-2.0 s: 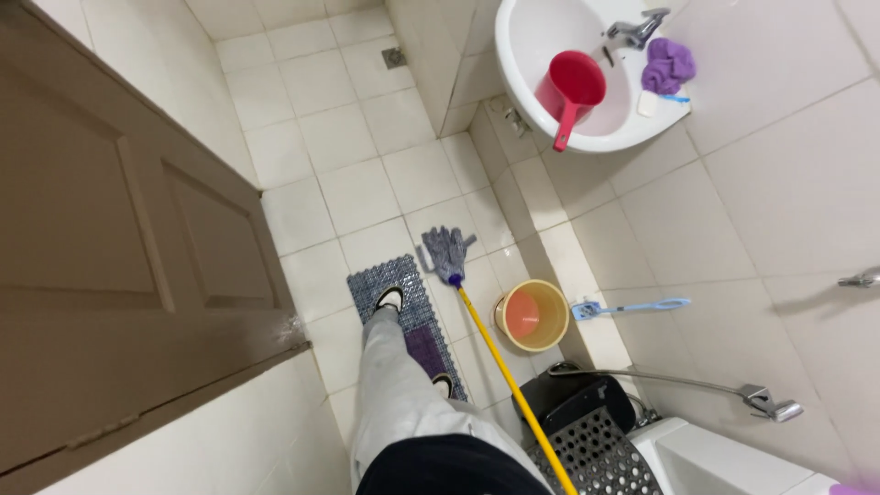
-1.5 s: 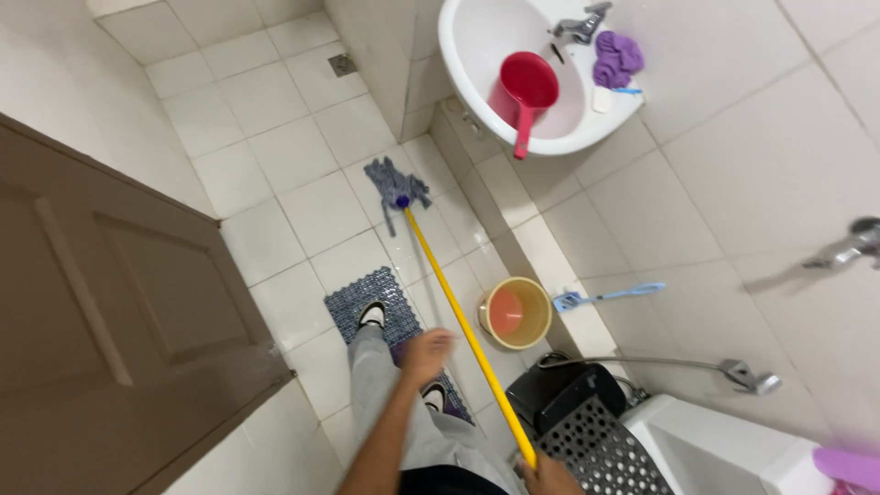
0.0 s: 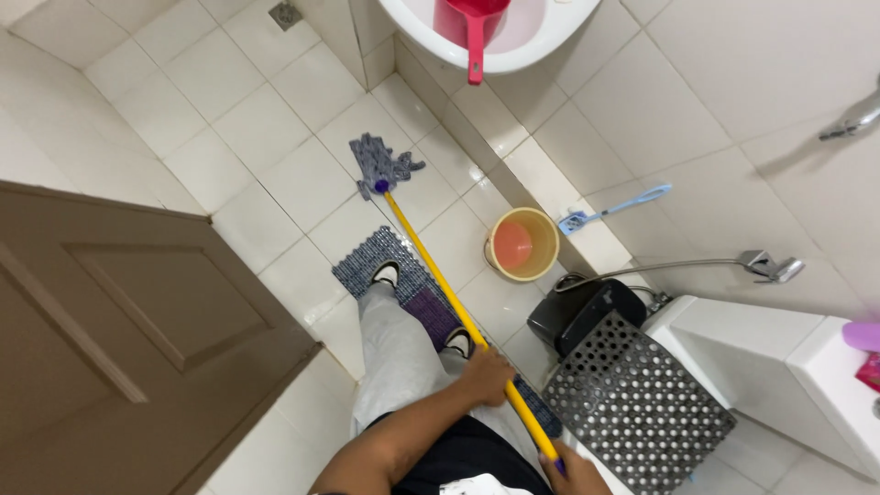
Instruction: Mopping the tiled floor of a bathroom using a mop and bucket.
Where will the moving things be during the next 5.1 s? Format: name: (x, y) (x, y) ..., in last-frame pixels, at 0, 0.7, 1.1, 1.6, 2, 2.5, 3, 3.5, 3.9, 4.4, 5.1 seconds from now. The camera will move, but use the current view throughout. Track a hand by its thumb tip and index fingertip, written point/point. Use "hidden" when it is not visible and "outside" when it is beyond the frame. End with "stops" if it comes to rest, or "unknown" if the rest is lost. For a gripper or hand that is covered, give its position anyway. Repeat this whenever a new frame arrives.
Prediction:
mop with yellow handle and grey head: (448, 294) (486, 297) (663, 460) (690, 488) (568, 386) (559, 395) outside outside (522, 335) (423, 251) outside
left hand: (500, 399)/(500, 387) (528, 409)/(520, 395) outside outside (533, 484)/(502, 459) (517, 460)/(495, 437) outside outside (484, 396)/(467, 377) (418, 314)/(403, 308) outside

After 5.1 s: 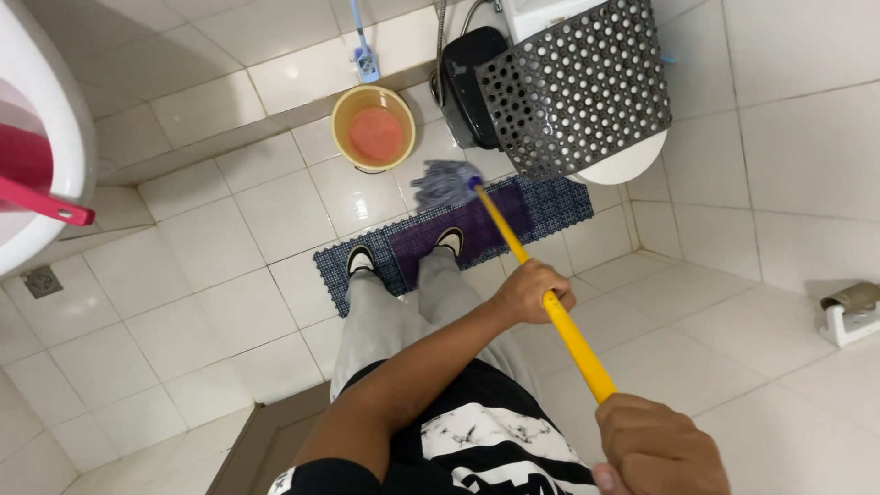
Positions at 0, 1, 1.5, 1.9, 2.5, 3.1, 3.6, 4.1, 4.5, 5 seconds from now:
mop with yellow handle and grey head: (516, 247) (178, 409) (288, 358) (390, 302) (249, 327) (264, 325) (371, 312) (282, 291) (264, 339) (390, 308)
left hand: (570, 300)/(553, 304) (306, 357)/(293, 365) (425, 298)/(408, 307) (515, 287)/(508, 267) (371, 331)/(355, 319) (372, 344)/(368, 327) (440, 322)/(441, 304) (393, 338)/(394, 321) (392, 337)/(384, 324) (469, 299)/(466, 283)
right hand: (583, 461)/(650, 482) outside/(334, 482) (453, 328)/(432, 301) unknown

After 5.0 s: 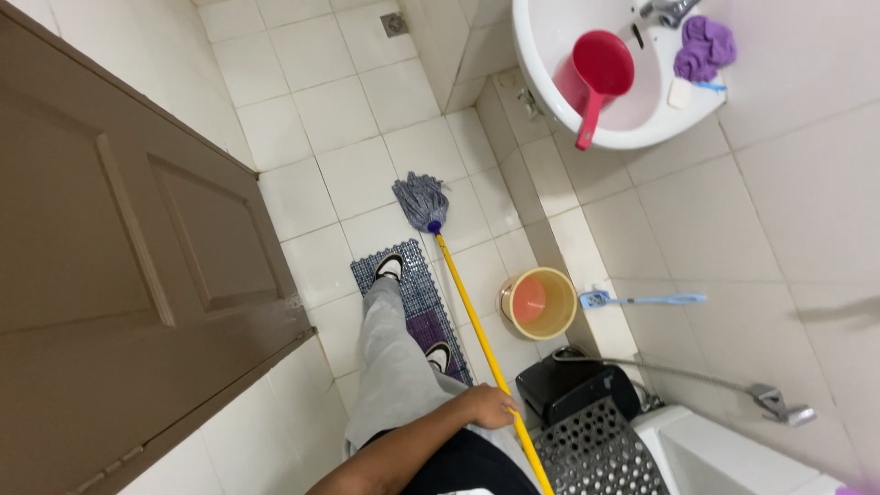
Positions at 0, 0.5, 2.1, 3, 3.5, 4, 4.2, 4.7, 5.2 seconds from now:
mop with yellow handle and grey head: (481, 336) hidden (447, 240) (507, 319) (493, 330) (533, 326) (525, 303) (520, 219) (487, 175)
left hand: (512, 417)/(516, 407) (492, 368)/(493, 359) (464, 334)/(487, 311) (549, 464)/(555, 447) (513, 369)/(505, 364) (535, 370)/(523, 363) (528, 345)/(517, 336) (504, 256)/(491, 246) (482, 214)/(470, 200)

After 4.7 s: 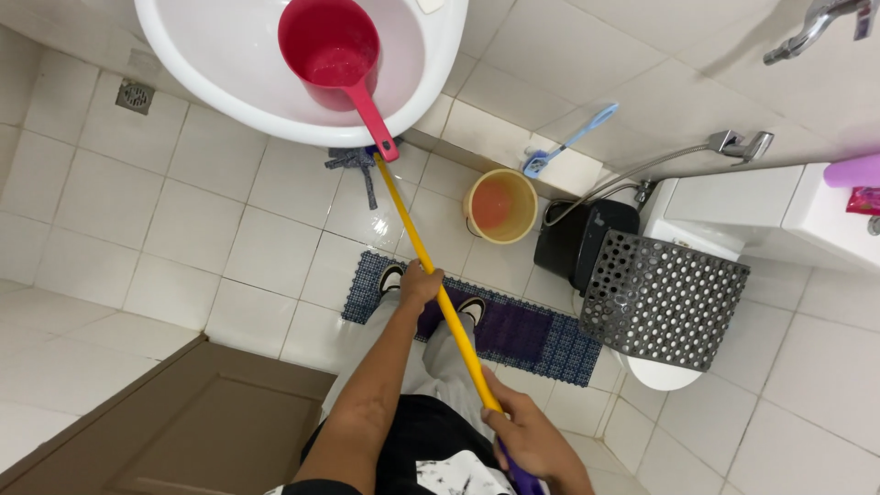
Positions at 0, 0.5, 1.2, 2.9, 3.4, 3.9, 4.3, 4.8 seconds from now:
mop with yellow handle and grey head: (419, 247) (356, 244) (464, 284) (499, 355) (486, 359) (324, 286) (336, 283) (425, 360)
left hand: (441, 273)/(426, 268) (390, 262)/(372, 255) (500, 346)/(462, 306) (582, 445)/(587, 415) (534, 419)/(535, 402) (409, 364)/(399, 340) (392, 371)/(391, 351) (469, 407)/(472, 393)
right hand: (480, 417)/(479, 374) (439, 388)/(434, 345) (530, 472)/(531, 439) unknown

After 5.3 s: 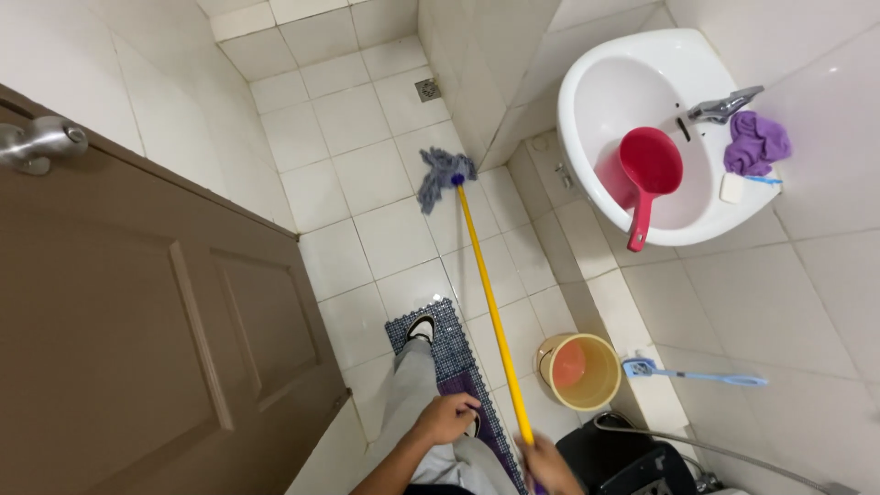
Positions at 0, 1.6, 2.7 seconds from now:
left hand: (475, 417)/(479, 409) (516, 456)/(543, 426) outside

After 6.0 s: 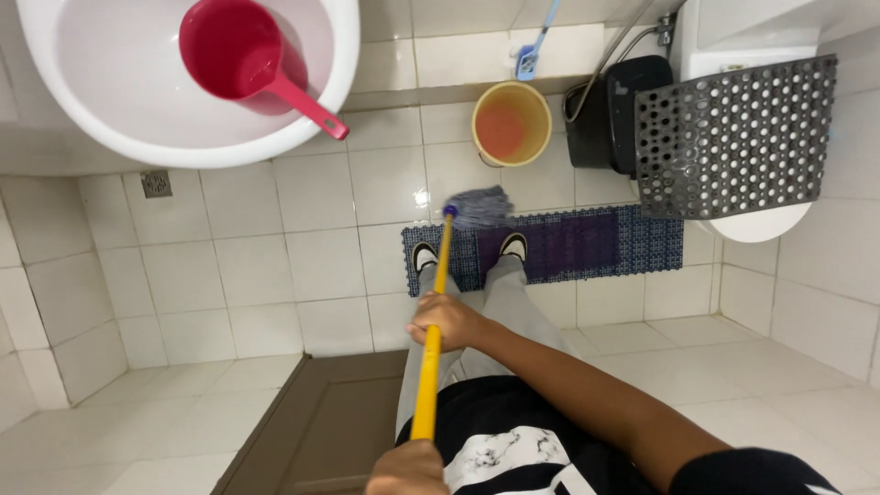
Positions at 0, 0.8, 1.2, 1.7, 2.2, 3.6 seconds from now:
mop with yellow handle and grey head: (440, 281) (299, 295) (418, 259) (424, 283) (377, 253) hidden
right hand: (408, 323)/(436, 327) (337, 326)/(336, 311) (592, 242)/(571, 233) unknown

